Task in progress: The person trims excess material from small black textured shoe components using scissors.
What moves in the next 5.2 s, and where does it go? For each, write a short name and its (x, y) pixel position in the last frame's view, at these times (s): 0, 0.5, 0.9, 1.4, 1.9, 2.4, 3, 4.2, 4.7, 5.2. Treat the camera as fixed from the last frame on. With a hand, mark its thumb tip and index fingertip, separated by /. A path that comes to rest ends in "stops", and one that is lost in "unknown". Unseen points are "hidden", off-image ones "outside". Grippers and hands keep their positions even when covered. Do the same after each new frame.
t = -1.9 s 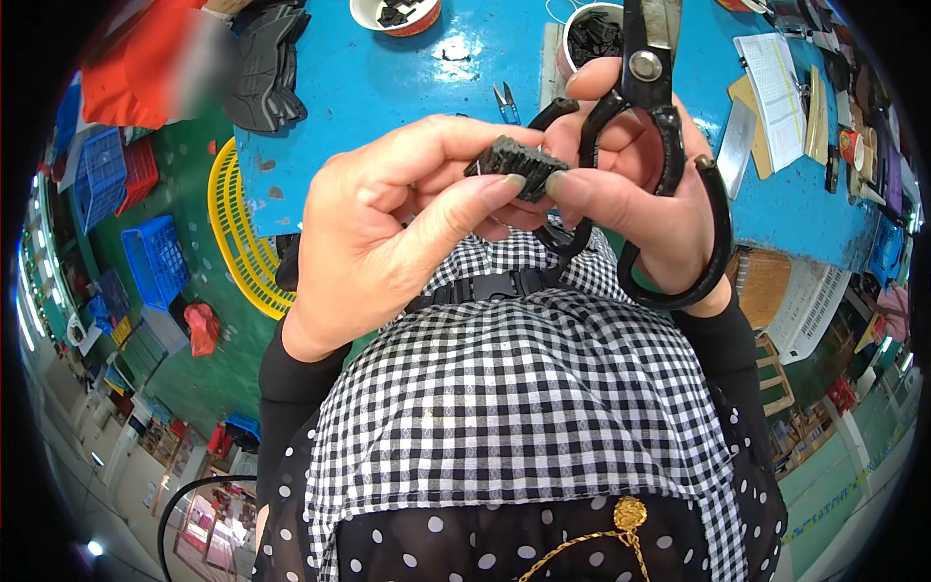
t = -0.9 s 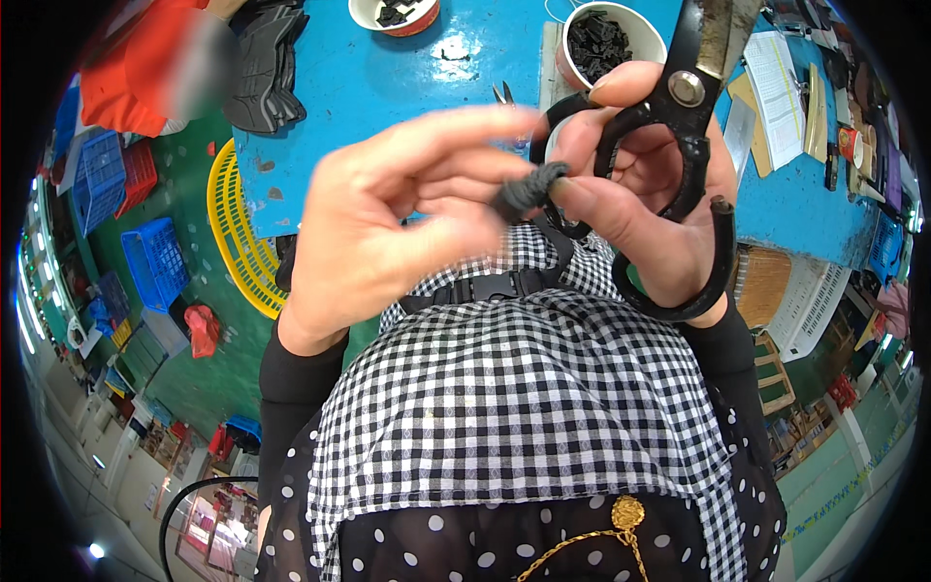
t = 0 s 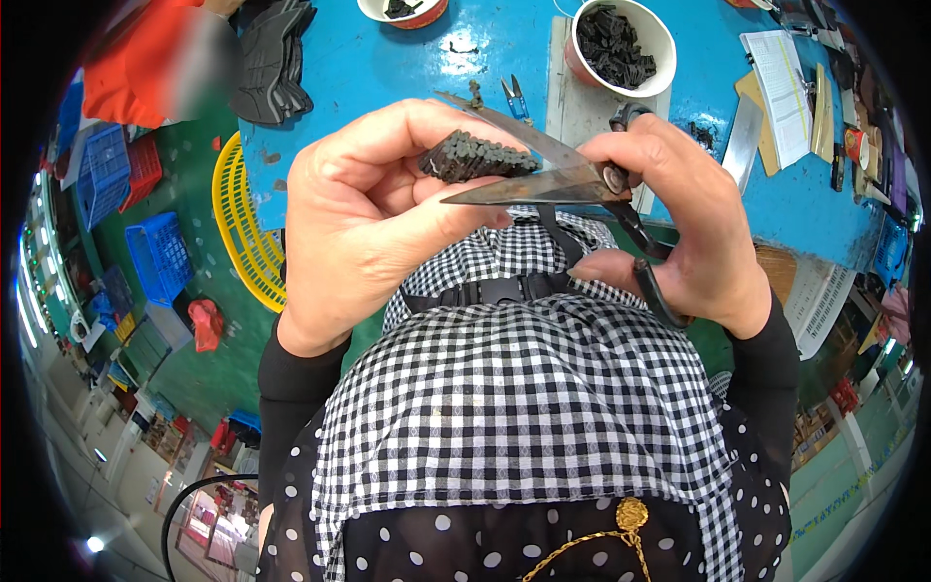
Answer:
large black-handled scissors: (612, 180) (597, 195) (597, 195) (616, 185) (599, 200) (603, 199) (594, 209) (586, 224) (576, 218) (569, 252)
black ribbed shoe component bundle: (477, 160) (481, 187) (468, 187) (485, 162) (487, 190) (488, 187) (486, 203) (475, 215) (459, 232) (446, 252)
left hand: (487, 188)/(496, 143) (492, 210)/(491, 179) (488, 222)/(482, 192) (461, 163)/(488, 159) (474, 210)/(485, 187) (454, 187)/(485, 175) (452, 194)/(477, 187) (453, 210)/(466, 206) (440, 217)/(433, 221) (435, 248)/(440, 254)
right hand: (585, 275)/(593, 155) (581, 294)/(582, 165) (589, 269)/(590, 172) (599, 257)/(606, 165) (579, 278)/(580, 178) (589, 278)/(589, 191) (581, 294)/(574, 200) (566, 293)/(566, 210) (572, 300)/(562, 196) (561, 310)/(568, 249)

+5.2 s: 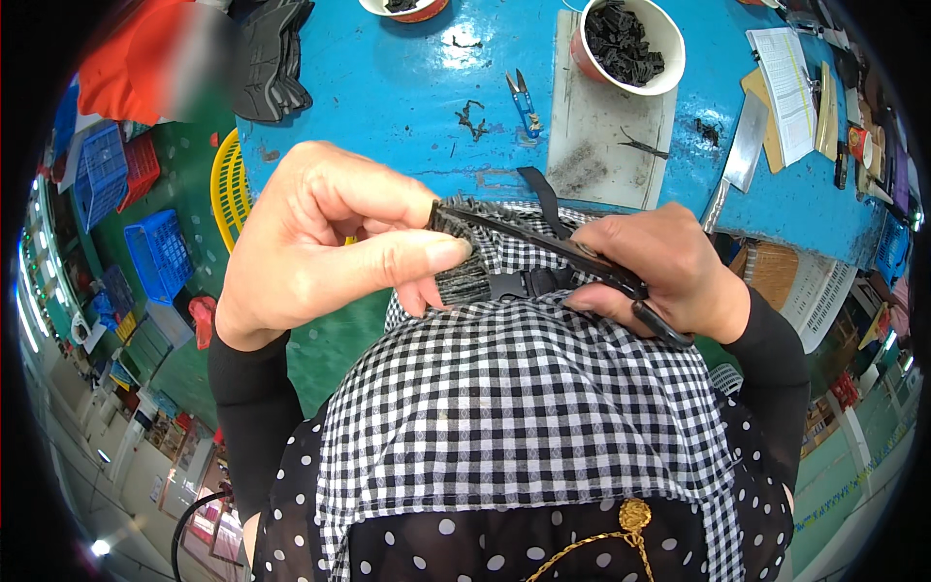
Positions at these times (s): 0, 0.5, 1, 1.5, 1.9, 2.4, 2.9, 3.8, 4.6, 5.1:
large black-handled scissors: (582, 255) (586, 245) (606, 175) (547, 171) (531, 173) (514, 144) (600, 198) (649, 220) (753, 100) (759, 95)
black ribbed shoe component bundle: (464, 259) (467, 258) (467, 168) (400, 23) outside hidden hidden hidden hidden hidden
black ribbed shoe component bundle: hidden hidden hidden hidden hidden hidden hidden hidden (691, 106) (723, 96)
left hand: (454, 256)/(457, 260) (458, 256)/(458, 253) (457, 184)/(486, 120) (409, 33)/(410, 3) (397, 1)/outside (470, 145)/(504, 109) (458, 119)/(473, 110) (620, 75)/(629, 58) (681, 122)/(695, 82) (665, 72)/(669, 62)
right hand: (573, 312)/(581, 251) (584, 339)/(579, 230) (597, 213)/(595, 204) (547, 204)/(552, 196) (526, 207)/(540, 198) (522, 176)/(504, 172) (594, 214)/(588, 213) (642, 233)/(633, 220) (714, 123)/(720, 89) (750, 106)/(734, 85)

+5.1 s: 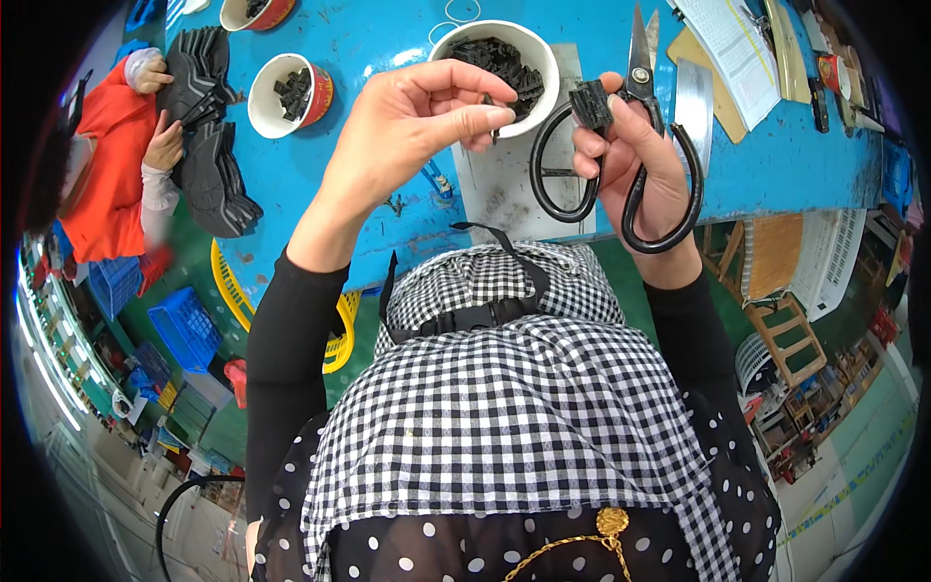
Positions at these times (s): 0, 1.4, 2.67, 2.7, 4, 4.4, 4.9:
large black-handled scissors: (640, 81) (611, 152) (584, 335) (571, 329) (520, 298) (528, 236) (499, 196)
black ribbed shoe component bundle: (589, 106) (534, 249) (436, 373) (433, 373) (410, 372) (409, 317) (410, 335)
left hand: (498, 118)/(508, 97) (526, 293)/(543, 211) (451, 385)/(408, 350) (453, 386)/(409, 352) (417, 401)/(384, 352) (411, 327)/(388, 308) (456, 402)/(398, 309)
right hand: (625, 105)/(605, 82) (556, 260)/(534, 162) (473, 399)/(479, 285) (468, 402)/(472, 284) (446, 382)/(423, 269) (449, 333)/(445, 224) (449, 329)/(440, 196)

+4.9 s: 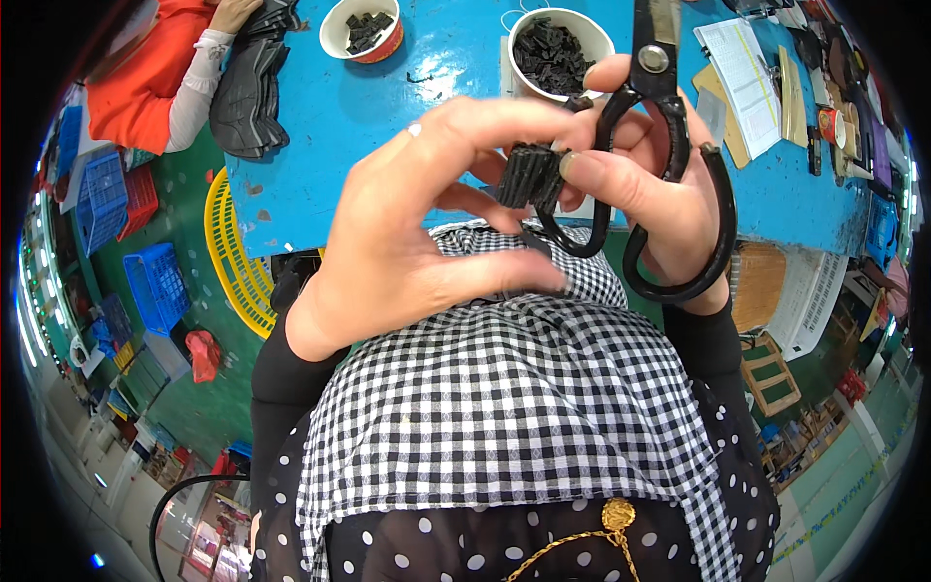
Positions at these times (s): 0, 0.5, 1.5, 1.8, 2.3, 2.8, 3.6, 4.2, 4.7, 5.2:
large black-handled scissors: (653, 64) (626, 78) (669, 106) (678, 105) (643, 90) (595, 177) (589, 185) (593, 174) (585, 184) (599, 181)
black ribbed shoe component bundle: (532, 176) (516, 205) (496, 172) (492, 172) (511, 178) (453, 161) (430, 176) (427, 158) (426, 167) (419, 168)
left hand: (544, 282)/(559, 119) (513, 234)/(531, 155) (488, 205)/(506, 156) (488, 200)/(500, 170) (499, 229)/(521, 175) (461, 193)/(465, 151) (460, 217)/(438, 181) (440, 187)/(436, 161) (447, 196)/(432, 182) (425, 186)/(442, 161)
right hand: (581, 168)/(587, 71) (589, 169)/(563, 93) (556, 208)/(588, 89) (553, 217)/(590, 84) (534, 213)/(565, 69) (572, 276)/(572, 148) (586, 267)/(577, 159) (590, 255)/(581, 148) (582, 251)/(574, 165) (592, 268)/(584, 165)

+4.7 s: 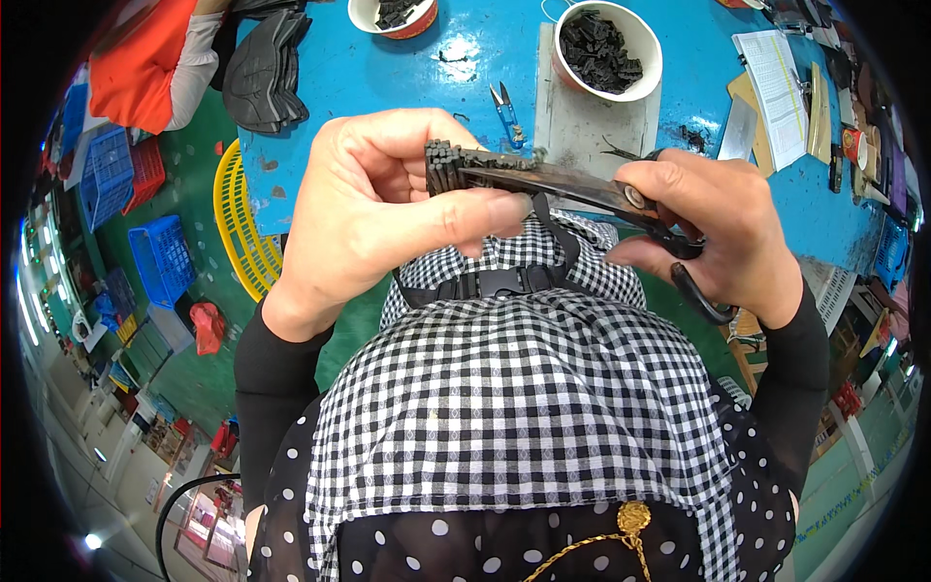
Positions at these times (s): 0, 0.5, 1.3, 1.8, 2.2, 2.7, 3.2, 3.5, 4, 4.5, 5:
large black-handled scissors: (634, 198) (647, 196) (641, 215) (604, 216) (592, 216) (601, 210) (582, 218) (589, 229) (571, 226) (593, 166) (537, 196)
black ribbed shoe component bundle: (477, 170) (472, 173) (465, 195) (485, 223) (469, 210) (470, 207) (462, 217) (452, 240) (456, 246) (401, 112) (371, 38)
left hand: (500, 205)/(482, 187) (479, 195)/(498, 167) (469, 210)/(472, 175) (482, 252)/(464, 216) (481, 239)/(438, 219) (459, 237)/(437, 205) (465, 232)/(441, 219) (459, 255)/(418, 249) (463, 259)/(413, 254) (369, 101)/(431, 95) (365, 47)/(386, 16)
right hand: (622, 264)/(626, 179) (631, 282)/(635, 178) (624, 281)/(638, 206) (592, 307)/(596, 189) (581, 309)/(585, 198) (590, 294)/(593, 191) (573, 301)/(578, 205) (582, 295)/(585, 218) (573, 296)/(571, 211) (572, 192)/(588, 177) (524, 217)/(535, 205)

